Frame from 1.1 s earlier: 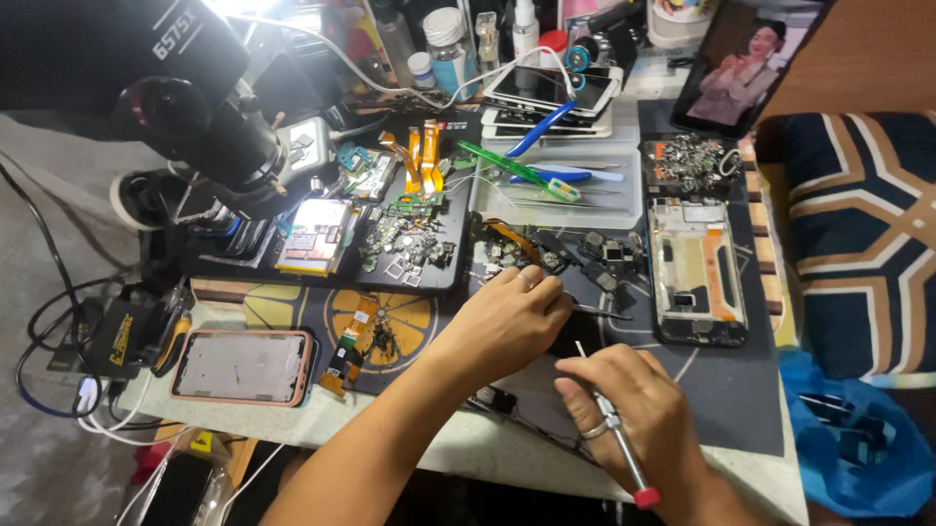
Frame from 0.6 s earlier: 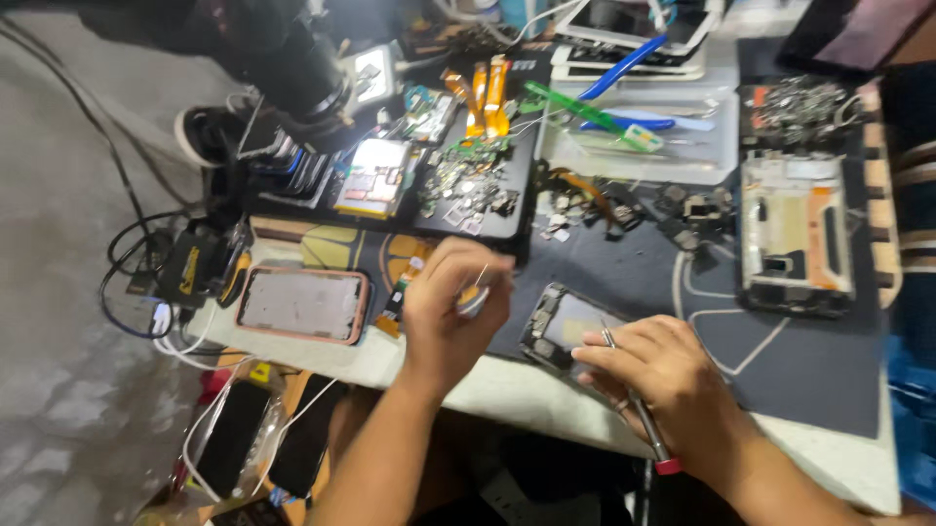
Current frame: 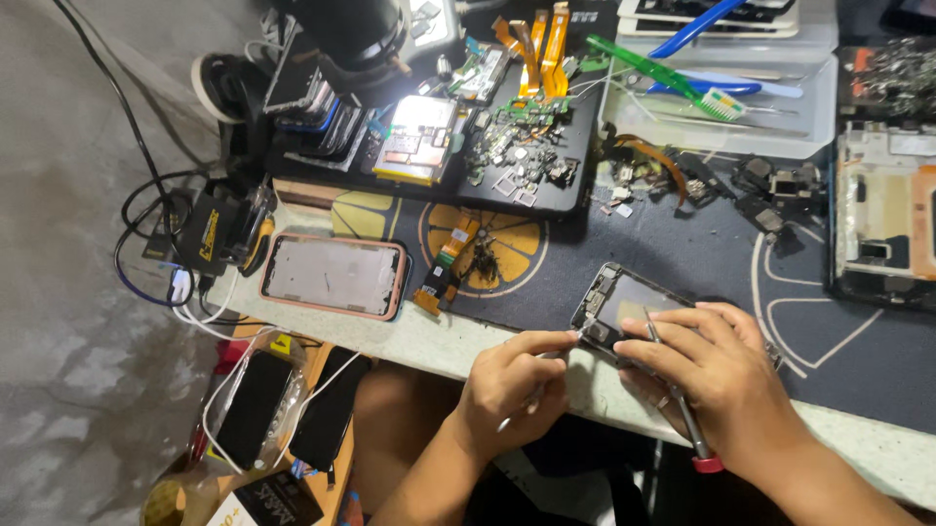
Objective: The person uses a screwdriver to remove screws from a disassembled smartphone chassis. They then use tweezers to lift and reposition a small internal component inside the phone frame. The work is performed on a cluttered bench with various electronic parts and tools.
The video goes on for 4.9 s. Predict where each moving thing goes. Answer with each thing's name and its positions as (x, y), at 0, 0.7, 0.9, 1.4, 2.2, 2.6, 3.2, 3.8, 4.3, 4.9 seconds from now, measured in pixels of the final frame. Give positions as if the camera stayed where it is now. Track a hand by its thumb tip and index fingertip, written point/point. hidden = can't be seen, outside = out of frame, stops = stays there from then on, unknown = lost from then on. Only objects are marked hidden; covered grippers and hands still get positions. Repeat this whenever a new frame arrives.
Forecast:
slim metal pry tool: (532, 392) (530, 375) (525, 355) (535, 365) (528, 319) (542, 268) (525, 356) (578, 356) (584, 396) hidden
left hand: (562, 382)/(555, 370) (557, 373)/(548, 363) (552, 362)/(541, 353) (560, 379)/(545, 368) (541, 327)/(535, 320) (558, 282)/(548, 277) (560, 354)/(547, 347) (599, 388)/(580, 382) (614, 398)/(591, 395) (621, 403)/(603, 390)

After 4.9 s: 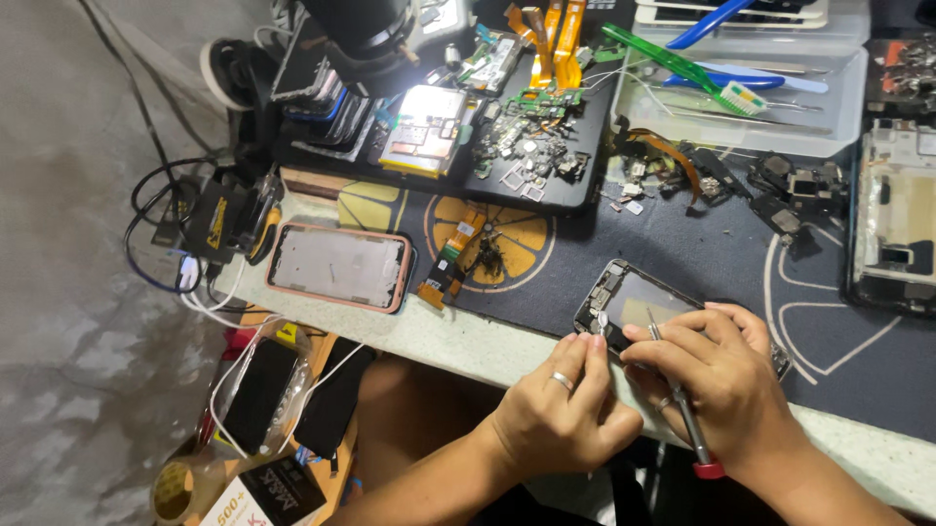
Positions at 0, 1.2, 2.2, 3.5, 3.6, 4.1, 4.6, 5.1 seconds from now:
red-capped precision screwdriver: (680, 397) (763, 440) (569, 258) (601, 294) (601, 294) (610, 296) (613, 296) (614, 283)
slim metal pry tool: hidden (760, 282) (742, 251) stops
opened black smartphone chassis: (671, 329) (709, 354) (689, 331) (696, 334) stops
left hand: (629, 401)/(611, 388) (716, 267)/(707, 262) (600, 259)/(564, 240) (609, 292)/(589, 276) (610, 293)/(591, 275) (620, 296)/(607, 282) (624, 298)/(613, 279) (619, 290)/(614, 270)
right hand: (643, 379)/(635, 353) (683, 430)/(695, 367) (642, 364)/(657, 302) (633, 360)/(622, 313) stops

